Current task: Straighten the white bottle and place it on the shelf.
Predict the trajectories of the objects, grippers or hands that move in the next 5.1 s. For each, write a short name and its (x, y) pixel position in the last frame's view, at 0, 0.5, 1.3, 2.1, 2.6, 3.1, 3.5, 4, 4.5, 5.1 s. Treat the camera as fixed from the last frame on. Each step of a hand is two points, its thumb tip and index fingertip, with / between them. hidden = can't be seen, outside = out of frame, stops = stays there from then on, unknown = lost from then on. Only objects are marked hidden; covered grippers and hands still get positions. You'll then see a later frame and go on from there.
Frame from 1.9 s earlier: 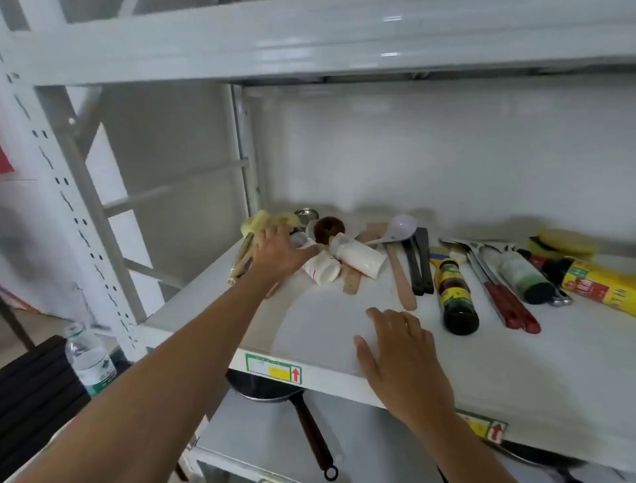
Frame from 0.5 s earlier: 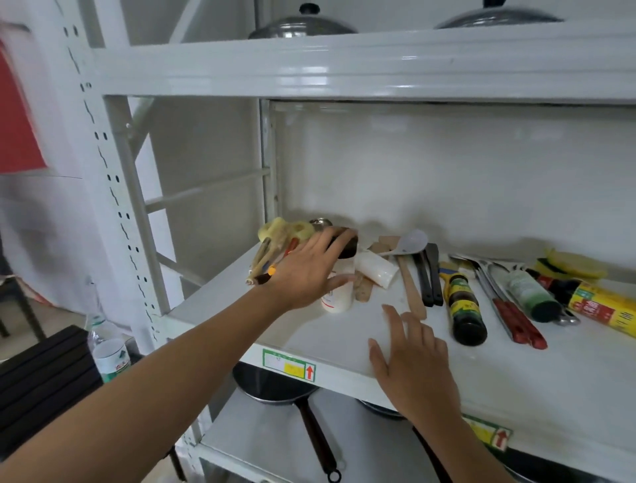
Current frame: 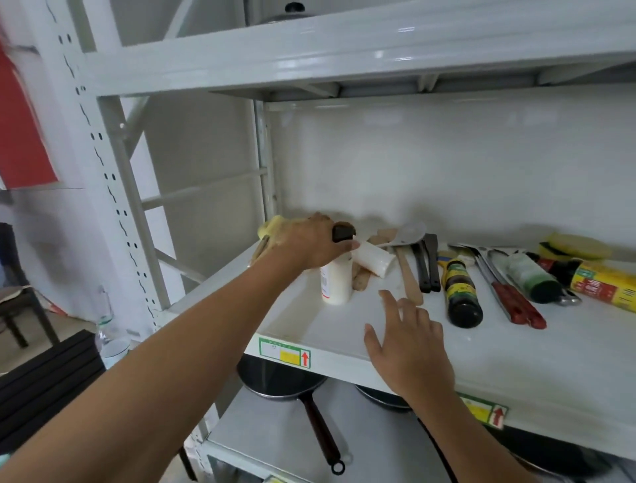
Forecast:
left hand: (359, 240)/(335, 233) (363, 254)/(360, 232) (345, 277)/(335, 238) (326, 293)/(324, 269) (330, 305)/(331, 277) (335, 305)/(333, 278) (338, 305)/(327, 270) (339, 301)/(327, 276) (343, 306)/(328, 273) (343, 300)/(326, 267)
right hand: (370, 325)/(387, 293) (372, 323)/(390, 288) (374, 328)/(382, 294) (342, 289)/(340, 276) (339, 289)/(345, 278) (334, 290)/(342, 281) (333, 291)/(341, 280) (334, 291)/(340, 278) (337, 282)/(337, 275) (363, 263)/(369, 238)

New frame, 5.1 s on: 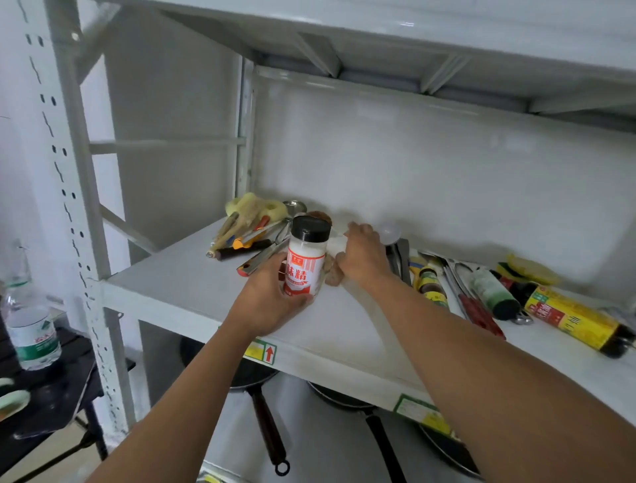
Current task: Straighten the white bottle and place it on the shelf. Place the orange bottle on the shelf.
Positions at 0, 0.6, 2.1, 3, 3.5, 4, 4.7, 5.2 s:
white jar with orange label: (338, 245) (339, 246) (370, 281) (362, 276) stops
left hand: (317, 294)/(302, 256) (313, 291)/(295, 256) (362, 323)/(362, 276) (363, 312)/(348, 276) (353, 304)/(345, 277) (348, 308)/(342, 278) (346, 307)/(344, 278) (335, 321)/(331, 284)
right hand: (339, 257)/(349, 233) (339, 261)/(344, 237) (362, 293)/(370, 264) (349, 305)/(365, 267) (347, 308)/(367, 266) (347, 308)/(367, 265) (346, 309)/(366, 267) (355, 304)/(377, 267)

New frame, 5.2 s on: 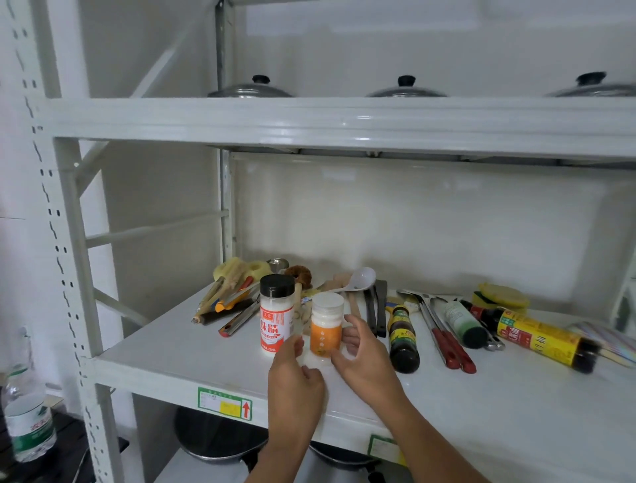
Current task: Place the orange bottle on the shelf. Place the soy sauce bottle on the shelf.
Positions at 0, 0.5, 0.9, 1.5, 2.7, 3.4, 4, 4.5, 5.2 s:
small sauce bottle with yellow cap: (401, 338) (401, 338) (405, 335) (401, 327) (386, 324) stops
left hand: (306, 368)/(300, 333) (376, 372)/(388, 346) (409, 336)/(410, 342) (400, 347)/(397, 330) (369, 375)/(375, 347) (374, 384)/(370, 347) (375, 381)/(369, 347) (367, 381)/(362, 349) (469, 355)/(472, 338)
right hand: (324, 349)/(344, 312) (422, 354)/(419, 326) (416, 338)/(419, 328) (407, 349)/(417, 325) (384, 370)/(388, 334) (381, 369)/(387, 337) (378, 367)/(386, 339) (416, 348)/(421, 325) (483, 347)/(483, 328)

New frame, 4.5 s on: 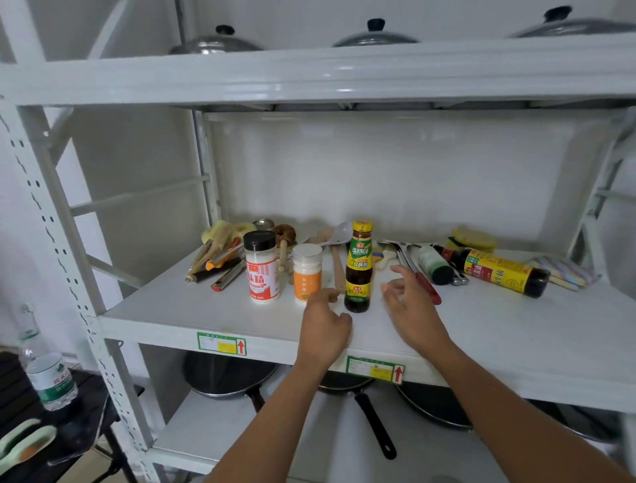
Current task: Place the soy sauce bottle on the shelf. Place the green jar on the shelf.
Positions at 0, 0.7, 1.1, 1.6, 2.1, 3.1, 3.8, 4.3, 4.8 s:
green and white jar: (434, 265) (434, 265) (433, 261) (441, 260) (445, 265) (418, 293) (408, 286) stops
left hand: (344, 316)/(340, 290) (431, 288)/(434, 274) (421, 288)/(413, 268) (419, 288)/(419, 268) (415, 285)/(422, 277) (428, 318)/(402, 286) (397, 317)/(395, 294) stops
right hand: (386, 286)/(391, 266) (447, 282)/(449, 266) (419, 271)/(448, 256) (437, 265)/(452, 248) (444, 269)/(461, 248) (410, 286)/(422, 260) (405, 315)/(406, 288) (401, 309)/(406, 290) (406, 308)/(407, 292)

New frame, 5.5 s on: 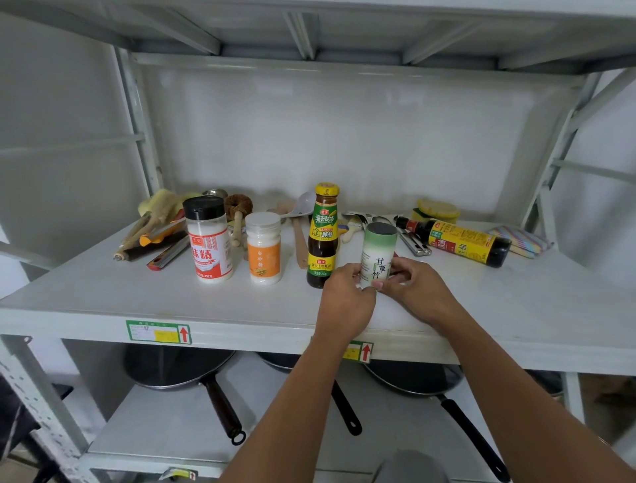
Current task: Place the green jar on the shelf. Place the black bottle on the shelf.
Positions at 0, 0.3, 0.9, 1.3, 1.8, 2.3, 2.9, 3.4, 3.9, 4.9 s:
tall black bottle with yellow label: (457, 240) (457, 240) (457, 240) (457, 240) (453, 240) (463, 230) (448, 227) (456, 227) stops
left hand: (369, 284)/(362, 263) (367, 286)/(363, 264) (412, 303)/(421, 286) (445, 285)/(459, 290) (462, 295)/(463, 299) (446, 289)/(452, 295) (439, 288)/(445, 258) (431, 290)/(437, 249) (432, 282)/(437, 249) (427, 290)/(433, 268)
right hand: (372, 281)/(373, 264) (371, 284)/(375, 266) (437, 277)/(434, 268) (488, 264)/(487, 246) (449, 251)/(469, 238) (454, 253)/(487, 244) (424, 249)/(452, 239) (434, 275)/(446, 247) (429, 281)/(453, 245) (437, 273)/(441, 252)

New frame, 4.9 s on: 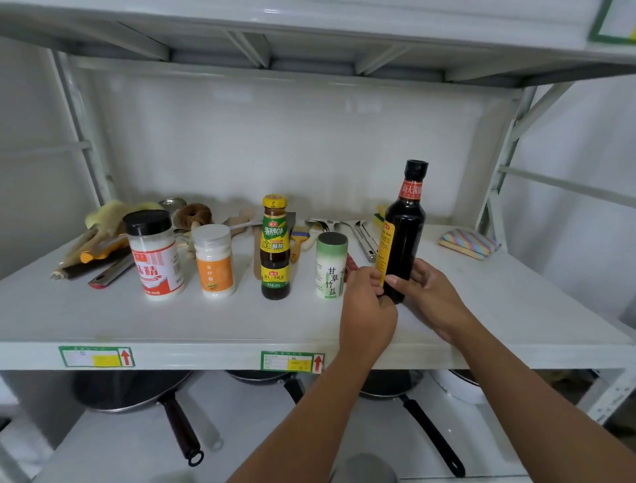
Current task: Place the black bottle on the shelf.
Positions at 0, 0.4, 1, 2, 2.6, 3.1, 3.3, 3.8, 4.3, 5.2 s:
left hand: (377, 298)/(382, 276) (377, 298)/(381, 277) (378, 294)/(375, 270) (375, 294)/(374, 268) (378, 294)/(373, 253) (385, 296)/(374, 258) (388, 298)/(381, 263) (389, 297)/(375, 262) (391, 298)/(377, 267) (385, 296)/(381, 274)
right hand: (387, 281)/(392, 259) (392, 281)/(397, 256) (387, 280)/(390, 259) (376, 278)/(388, 261) (374, 283)/(386, 259) stops

